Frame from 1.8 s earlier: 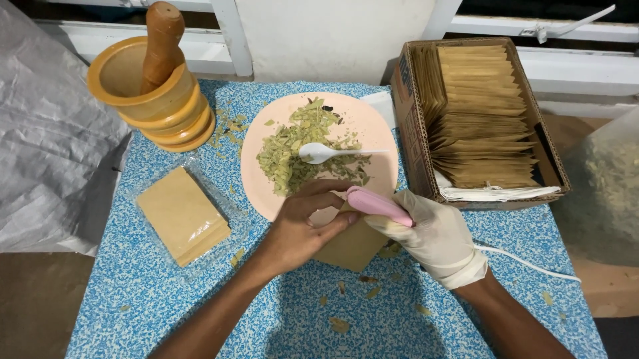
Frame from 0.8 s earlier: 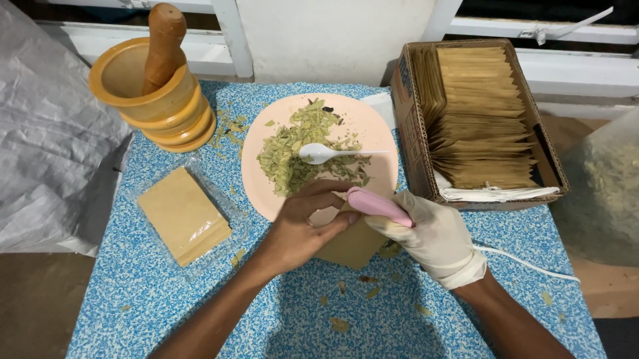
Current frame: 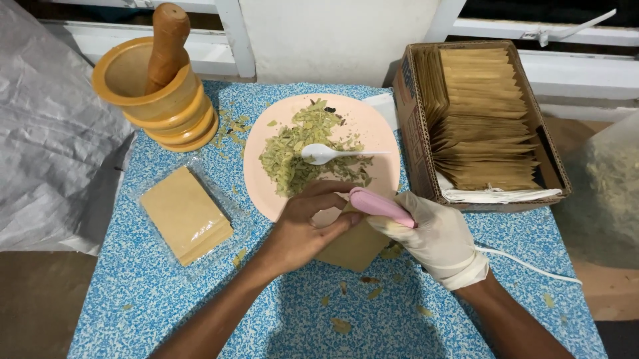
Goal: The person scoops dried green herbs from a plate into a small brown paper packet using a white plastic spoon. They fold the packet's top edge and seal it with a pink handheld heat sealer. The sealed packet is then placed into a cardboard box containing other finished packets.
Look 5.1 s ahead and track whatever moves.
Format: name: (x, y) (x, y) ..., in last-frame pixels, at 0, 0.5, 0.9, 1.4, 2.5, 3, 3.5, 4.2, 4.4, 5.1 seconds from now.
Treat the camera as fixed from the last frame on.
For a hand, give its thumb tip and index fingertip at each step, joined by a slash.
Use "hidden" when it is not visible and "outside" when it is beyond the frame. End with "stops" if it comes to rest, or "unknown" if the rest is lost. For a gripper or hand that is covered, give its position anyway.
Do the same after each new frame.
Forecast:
pink handheld heat sealer: (397, 210) (398, 211) (397, 211) (397, 210) (406, 220) (467, 240) (534, 264) (522, 258) (531, 261) (531, 261)
small brown paper packet: (353, 242) (354, 242) (353, 242) (353, 242) (364, 253) (365, 238) (357, 221) (357, 222) (359, 223) (354, 216)
left hand: (358, 217)/(354, 216) (358, 218)/(353, 217) (360, 218)/(353, 217) (359, 218)/(353, 217) (367, 225)/(360, 225) (360, 224)/(361, 217) (349, 208)/(350, 201) (351, 206)/(347, 208) (351, 208)/(348, 209) (348, 201)/(342, 208)
right hand: (377, 215)/(397, 219) (378, 216)/(402, 219) (376, 218)/(402, 222) (375, 220)/(399, 223) (385, 228)/(409, 231) (436, 255)/(456, 221) (495, 275)/(507, 232) (491, 280)/(505, 226) (433, 283)/(440, 219) (362, 210)/(392, 161)

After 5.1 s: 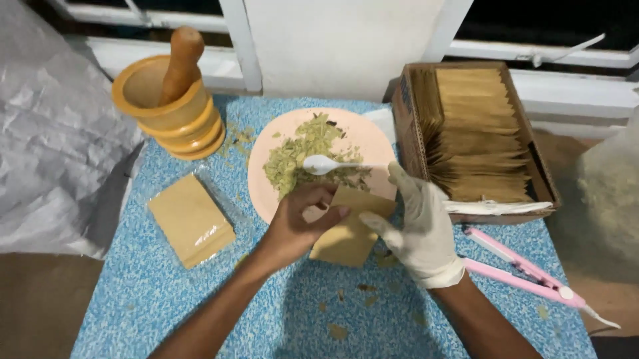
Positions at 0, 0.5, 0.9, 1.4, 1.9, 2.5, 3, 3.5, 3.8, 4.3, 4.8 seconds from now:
small brown paper packet: (351, 226) (354, 232) (353, 226) (352, 219) (358, 203) (349, 197) (378, 180) (454, 148) (478, 143) (489, 147) (534, 125)
left hand: (345, 212)/(340, 219) (347, 213)/(344, 219) (345, 209)/(338, 217) (341, 204)/(338, 208) (343, 201)/(343, 189) (323, 192)/(333, 189) (351, 179)/(353, 176) (450, 144)/(439, 149) (442, 141)/(438, 145) (479, 138)/(470, 116) (471, 189)/(471, 166)
right hand: (359, 221)/(388, 175) (408, 186)/(404, 200) (419, 193)/(416, 194) (366, 208)/(374, 189) (362, 207)/(362, 204) (359, 207)/(359, 200) (397, 181)/(432, 106) (457, 145)/(463, 81) (497, 143)/(503, 89) (501, 150)/(492, 140) (553, 128)/(560, 116)

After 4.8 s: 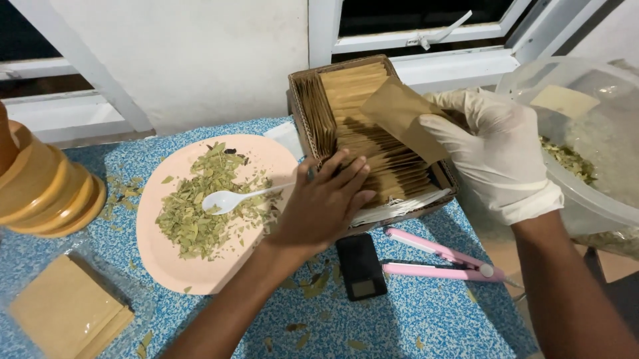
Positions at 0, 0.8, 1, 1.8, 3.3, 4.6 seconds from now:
small brown paper packet: (407, 120) (404, 93) (402, 88) (415, 73) (375, 63) (353, 88)
left hand: (370, 196)/(368, 169) (375, 168)/(372, 153) (384, 158)/(370, 134) (393, 139)/(366, 114) (394, 135)/(371, 112) (320, 136)/(338, 115)
right hand: (424, 120)/(428, 106) (415, 90)/(421, 87) (413, 85)/(418, 83) (430, 72)/(435, 64) (398, 55)/(393, 51) (373, 80)/(364, 76)

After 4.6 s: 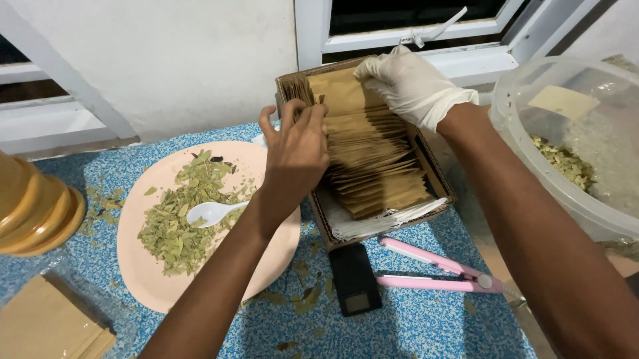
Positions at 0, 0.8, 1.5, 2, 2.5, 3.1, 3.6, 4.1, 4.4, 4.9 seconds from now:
left hand: (310, 142)/(328, 120) (313, 110)/(334, 99) (329, 124)/(336, 111) (341, 129)/(337, 117) (328, 124)/(325, 119) (316, 117)/(322, 120) (320, 121)/(327, 114) (347, 131)/(340, 115) (363, 201)/(351, 174) (336, 212)/(321, 217)
right hand: (364, 82)/(355, 77) (364, 102)/(357, 97) (364, 106)/(357, 97) (367, 130)/(358, 111) (370, 119)/(357, 103) (357, 107)/(351, 103) (357, 107)/(352, 106) (375, 132)/(369, 114) (386, 183)/(379, 171) (365, 221)/(354, 220)

